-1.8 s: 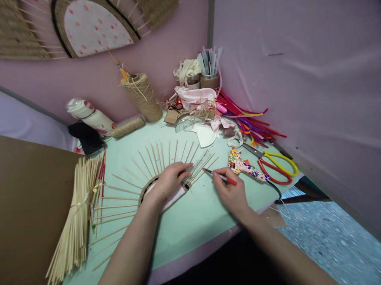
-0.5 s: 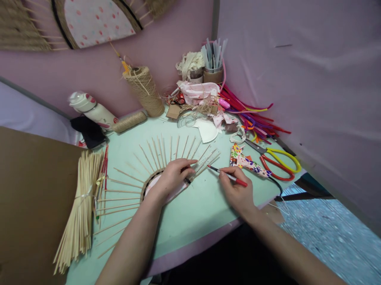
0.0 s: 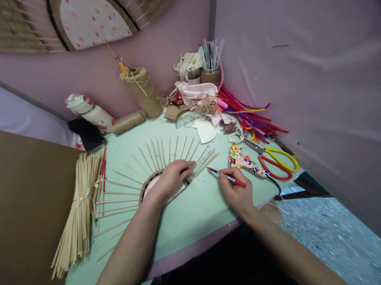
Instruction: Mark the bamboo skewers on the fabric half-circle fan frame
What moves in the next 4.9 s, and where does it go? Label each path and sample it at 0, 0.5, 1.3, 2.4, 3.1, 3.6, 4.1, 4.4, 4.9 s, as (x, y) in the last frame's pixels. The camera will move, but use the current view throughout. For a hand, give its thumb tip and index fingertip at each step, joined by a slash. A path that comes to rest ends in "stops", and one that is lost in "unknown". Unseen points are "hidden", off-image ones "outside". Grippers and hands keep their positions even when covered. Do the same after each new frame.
clear plastic ruler: (201, 164) (201, 162) (201, 163) (200, 164) (200, 163) (200, 164) (200, 164) (201, 164) (185, 164)
left hand: (192, 171)/(195, 163) (193, 171)/(196, 164) (194, 171)/(197, 165) (193, 171)/(197, 165) (193, 171)/(196, 165) (194, 171)/(197, 165) (194, 171)/(197, 165) (193, 171)/(197, 164) (177, 171)/(180, 160)
right hand: (221, 174)/(220, 175) (220, 172)/(219, 173) (219, 172)/(218, 174) (219, 173)/(218, 174) (219, 172)/(219, 174) (219, 172)/(218, 174) (219, 173)/(218, 174) (220, 173)/(219, 174) (217, 180)/(214, 174)

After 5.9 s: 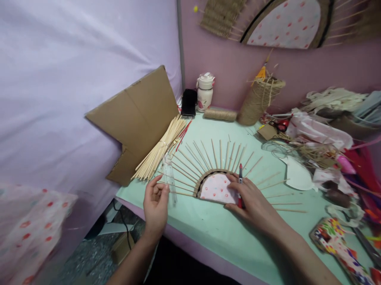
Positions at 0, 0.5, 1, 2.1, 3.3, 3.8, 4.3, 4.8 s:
red pen: (240, 185) (248, 179) (227, 168) (225, 170) stops
clear plastic ruler: (170, 179) (185, 168) (185, 161) (187, 164) (188, 163) stops
left hand: (167, 184)/(162, 177) (183, 170)/(186, 170) (194, 179)/(197, 172) (194, 179)/(201, 174) stops
right hand: (228, 202)/(228, 190) (232, 198)/(231, 181) (217, 184)/(215, 172) stops

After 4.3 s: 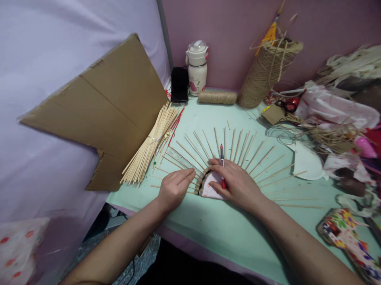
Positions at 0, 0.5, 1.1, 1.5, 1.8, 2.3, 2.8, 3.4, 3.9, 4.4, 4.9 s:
red pen: (223, 166) (223, 166) (222, 166) (226, 162) (213, 153) (208, 152) (204, 153) stops
right hand: (212, 182)/(208, 170) (212, 182)/(209, 170) (212, 182)/(209, 170) (216, 178)/(208, 162) (205, 158)/(196, 151) (203, 149)/(199, 151) (200, 151)/(200, 157) stops

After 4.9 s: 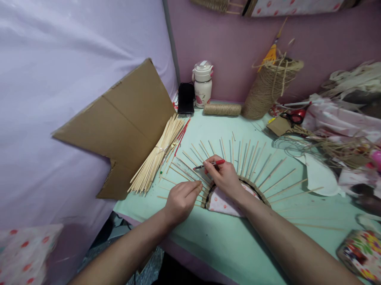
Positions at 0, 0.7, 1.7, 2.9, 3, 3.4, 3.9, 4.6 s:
red pen: (210, 165) (210, 165) (209, 165) (219, 162) (221, 165) (220, 169) (216, 171) (209, 173)
clear plastic ruler: (188, 170) (188, 171) (187, 171) (186, 176) (187, 176) (186, 177) stops
left hand: (198, 190)/(204, 187) (198, 191)/(204, 187) (198, 190)/(204, 187) (196, 196)/(203, 191) (196, 196)/(203, 192) (197, 196)/(202, 192) (197, 198)/(203, 194) (198, 198)/(203, 195)
right hand: (205, 162)/(205, 169) (204, 163)/(205, 169) (204, 163)/(205, 169) (214, 160)/(213, 166) (215, 162)/(215, 168) (214, 167)/(213, 171) (211, 169)/(210, 174) (204, 172)/(203, 176)

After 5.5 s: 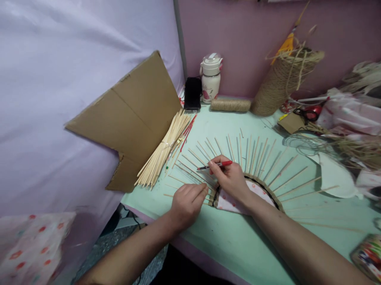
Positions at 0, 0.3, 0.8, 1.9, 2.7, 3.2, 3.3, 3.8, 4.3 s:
left hand: (205, 194)/(209, 191) (205, 194)/(209, 191) (204, 194)/(209, 191) (205, 193)/(208, 191) (204, 193)/(208, 191) (205, 193)/(209, 190) (204, 193)/(209, 190) (198, 199)/(204, 194) (202, 199)/(208, 194)

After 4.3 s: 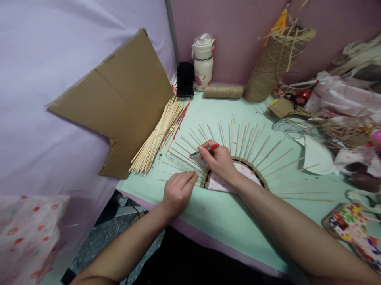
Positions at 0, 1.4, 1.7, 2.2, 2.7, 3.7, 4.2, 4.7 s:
right hand: (199, 147)/(201, 154) (196, 152)/(197, 160) stops

